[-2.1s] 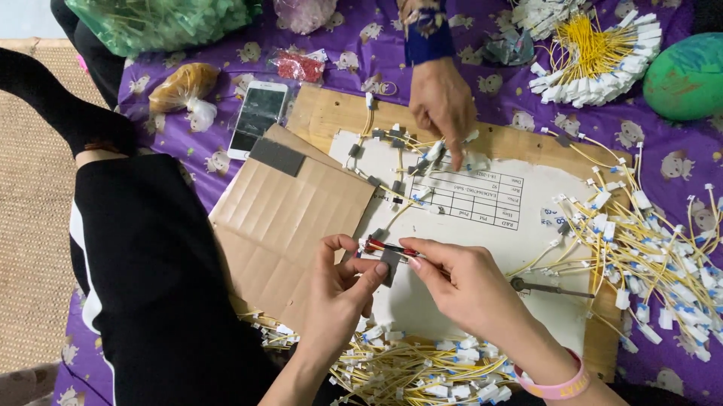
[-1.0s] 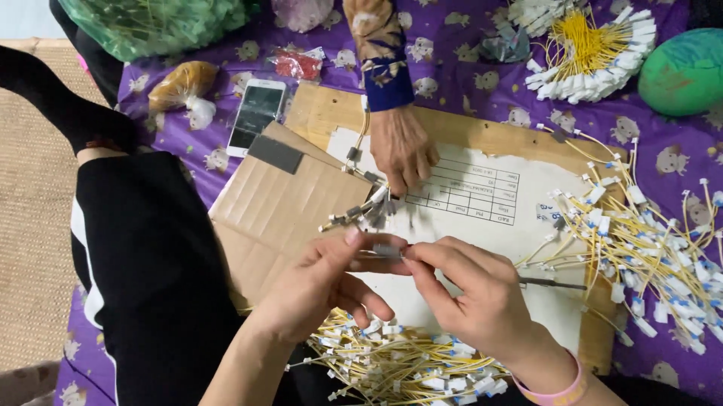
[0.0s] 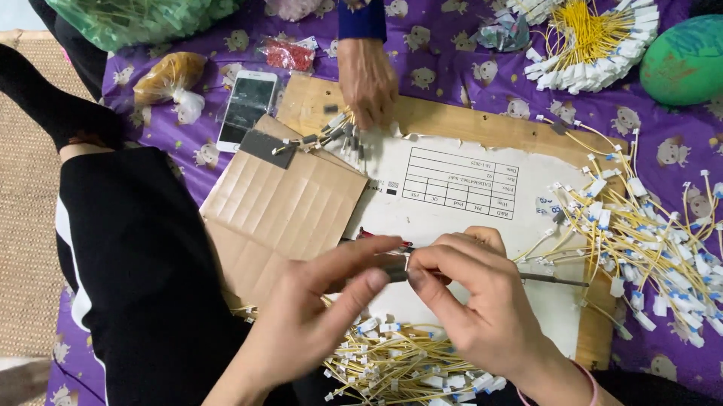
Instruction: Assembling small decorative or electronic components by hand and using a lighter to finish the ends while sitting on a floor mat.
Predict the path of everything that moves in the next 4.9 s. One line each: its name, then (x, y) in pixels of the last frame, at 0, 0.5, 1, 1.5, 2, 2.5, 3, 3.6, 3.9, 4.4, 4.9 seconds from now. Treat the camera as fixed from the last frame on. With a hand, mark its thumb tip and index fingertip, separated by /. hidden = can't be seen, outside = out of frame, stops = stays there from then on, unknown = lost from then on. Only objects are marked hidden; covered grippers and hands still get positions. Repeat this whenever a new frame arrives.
yellow wire with white connectors: (407, 274) (401, 216) (395, 167) (366, 152) stops
yellow wire with white connectors: hidden hidden hidden hidden (390, 296) (375, 280) (384, 275) (388, 245) stops
gray foam tape piece: (393, 272) (374, 232) (357, 195) (340, 160) stops
gray foam tape piece: hidden hidden hidden hidden hidden hidden hidden hidden hidden (281, 153) (274, 178)
left hand: (383, 283)/(399, 244) (411, 310)/(421, 282) (388, 201)/(394, 155) (400, 317)/(389, 309) (392, 341)/(389, 338) (365, 275)/(369, 268) (375, 285)/(384, 278) (353, 225)/(357, 233) (292, 179)/(290, 170) (269, 156)/(275, 152) (267, 169)/(277, 180)
right hand: (409, 280)/(410, 287) (424, 288)/(426, 309) (465, 226)/(459, 211) (433, 300)/(426, 308) (390, 288)/(380, 262) (392, 293)/(372, 278) (392, 282)/(375, 284) (400, 252)/(390, 228) (402, 255)/(388, 236) stops

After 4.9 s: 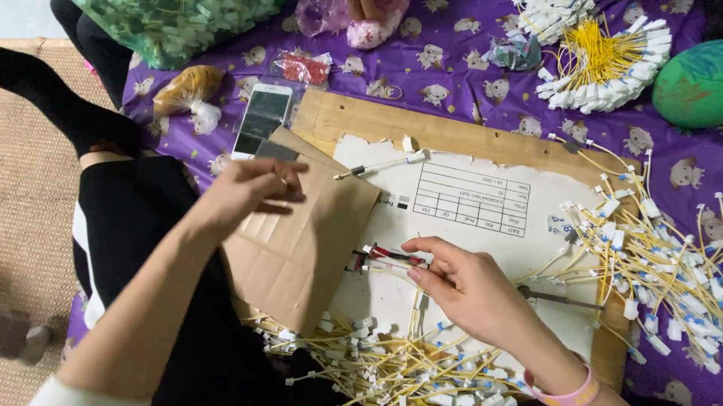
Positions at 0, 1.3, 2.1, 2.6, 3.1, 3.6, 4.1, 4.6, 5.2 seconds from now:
yellow wire with white connectors: (404, 262) (408, 269) (424, 272) (418, 289) (424, 298) (404, 232) (384, 169) (378, 180) (378, 180)
yellow wire with white connectors: hidden hidden hidden hidden hidden hidden hidden (382, 275) (400, 257)
gray foam tape piece: (291, 192) (395, 266) (398, 265) (394, 284) (393, 287) (375, 240) (361, 204) (351, 176) (351, 176)
left hand: (285, 183)/(295, 193) (396, 273)/(399, 289) (356, 260)/(410, 285) (394, 301)/(386, 257) (393, 307)/(402, 254) (415, 341)/(441, 293) (375, 152)/(378, 138) (358, 278)/(359, 274) (350, 242)/(358, 237)
right hand: (414, 274)/(403, 253) (416, 276)/(402, 263) (425, 278)/(416, 267) (422, 294)/(415, 286) (424, 303)/(417, 307) (439, 308)/(439, 328) (432, 298)/(424, 303) (393, 279)/(388, 271) (410, 262)/(400, 240)

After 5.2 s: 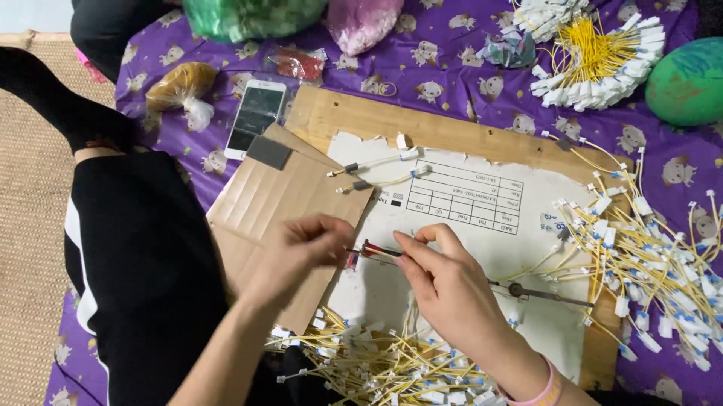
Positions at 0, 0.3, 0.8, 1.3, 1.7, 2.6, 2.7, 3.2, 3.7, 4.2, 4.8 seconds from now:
yellow wire with white connectors: (393, 257) (394, 259) (392, 259) (391, 258) (393, 263) (395, 262) (395, 262) (395, 262) (395, 262) (398, 262) (393, 280)
gray foam tape piece: hidden (280, 162) (273, 156) (267, 177) (332, 270) (388, 276) (386, 276) (385, 278) (386, 278) (391, 272) (379, 262)
left hand: (344, 242)/(352, 237) (279, 182)/(277, 155) (260, 162)/(266, 154) (263, 175)/(282, 172) (313, 280)/(333, 267) (378, 273)/(350, 253) (381, 272)/(348, 254) (376, 276)/(346, 261) (379, 275)/(350, 262) (386, 259)/(353, 254) (334, 237)/(372, 270)
right hand: (404, 262)/(394, 240) (402, 266)/(392, 249) (401, 265)/(390, 250) (402, 266)/(390, 252) (404, 270)/(394, 253) (409, 274)/(394, 259) (409, 276)/(395, 260) (409, 276)/(395, 260) (410, 275)/(394, 261) (411, 281)/(395, 264) (407, 294)/(399, 286)

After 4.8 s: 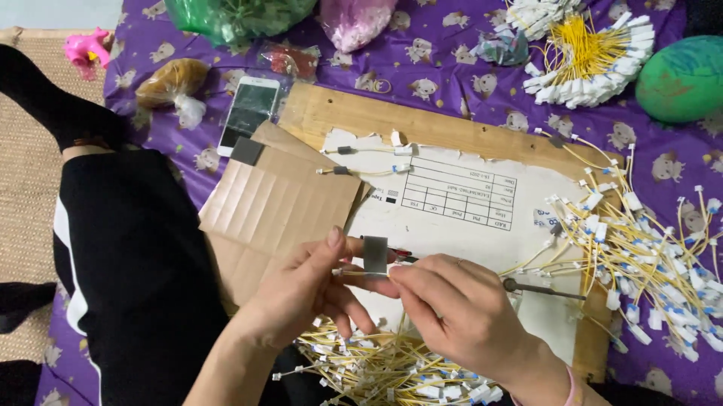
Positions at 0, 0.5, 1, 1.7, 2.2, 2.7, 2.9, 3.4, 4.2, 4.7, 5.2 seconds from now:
yellow wire with white connectors: (390, 272) (398, 272) (386, 282) (372, 270) (387, 129) stops
yellow wire with white connectors: hidden hidden hidden hidden hidden (381, 301) (373, 264) (383, 247) stops
gray foam tape piece: (375, 255) (382, 273) (368, 278) (366, 196) (365, 139) stops
gray foam tape piece: hidden hidden hidden hidden hidden hidden hidden hidden (248, 147) (260, 196) (360, 262)
left hand: (331, 229)/(369, 262) (383, 289)/(381, 248) (330, 227)/(369, 235) (385, 273)/(397, 251) (370, 256)/(375, 253) (375, 307)/(382, 298) (357, 270)/(363, 261) (312, 203)/(316, 198) (238, 157)/(257, 144) (250, 196)/(264, 204) (349, 266)/(331, 240)
right hand: (404, 285)/(396, 276) (413, 281)/(405, 273) (402, 286)/(391, 277) (433, 271)/(415, 254) (391, 321)/(401, 316) (387, 308)/(382, 311) (387, 279)/(380, 269) (396, 257)/(385, 236) (395, 257)/(382, 244) (394, 259)/(384, 242) (397, 261)/(387, 249)

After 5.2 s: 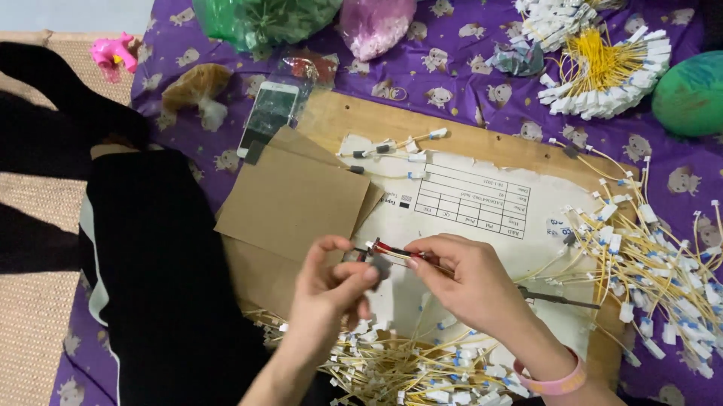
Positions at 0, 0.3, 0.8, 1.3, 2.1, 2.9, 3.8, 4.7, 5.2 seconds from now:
yellow wire with white connectors: (402, 258) (405, 257) (407, 259) (415, 264) (402, 276) (419, 311) (411, 174) (406, 189) (406, 189)
yellow wire with white connectors: hidden hidden hidden hidden hidden hidden hidden (398, 329) (390, 252)
gray foam tape piece: (378, 268) (395, 269) (397, 267) (396, 260) (390, 266) (406, 311) hidden (380, 179) (380, 179)
left hand: (368, 272)/(349, 245) (386, 274)/(360, 256) (390, 265)/(363, 258) (375, 266)/(411, 276) (377, 264)/(388, 233) (406, 331)/(426, 286) (370, 147)/(377, 128) (387, 336)/(387, 333) (358, 239)/(367, 243)
right hand: (415, 268)/(404, 256) (417, 267)/(408, 257) (417, 269)/(408, 260) (424, 275)/(416, 268) (416, 288)/(411, 279) (430, 307)/(419, 318) (437, 303)/(424, 293) (416, 333)/(404, 328) (404, 262)/(389, 250)

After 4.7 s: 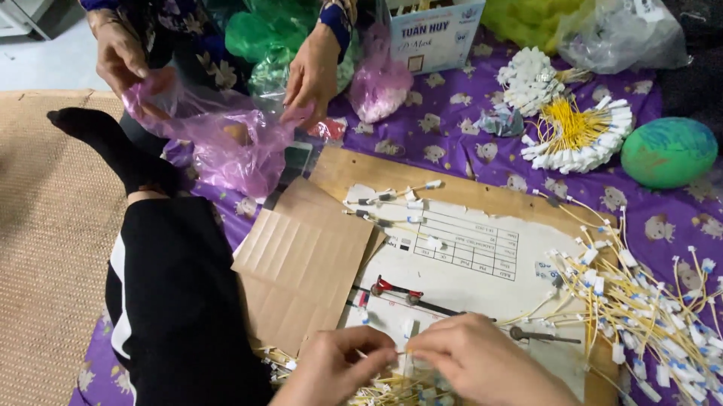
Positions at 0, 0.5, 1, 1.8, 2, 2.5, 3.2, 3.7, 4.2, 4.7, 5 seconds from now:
yellow wire with white connectors: (401, 354) (395, 280) (402, 285) (399, 287) (400, 289) (404, 290) (409, 299) (420, 310) (414, 294) stops
gray foam tape piece: (272, 200) (272, 200) (272, 193) (268, 190) (251, 195) (289, 236) (381, 334) (418, 328) (404, 297) stops
brown tape backing sheet: (303, 259) (303, 259) (305, 251) (305, 253) (294, 253) (296, 242) stops
left hand: (391, 360)/(390, 358) (368, 267)/(374, 272) (277, 210)/(274, 193) (260, 200)/(267, 190) (241, 208)/(251, 193) (141, 243)/(173, 238) (379, 315)/(388, 341) (416, 329)/(416, 344) (399, 300)/(399, 322) (400, 297)/(397, 324) (399, 292)/(394, 321)
right hand: (418, 358)/(407, 353) (407, 289)/(394, 278) (411, 296)/(397, 279) (412, 301)/(396, 282) (412, 301)/(397, 282) (418, 300)/(401, 280) (409, 317)/(397, 298) (422, 321)/(416, 321) (421, 304)/(410, 291) stops

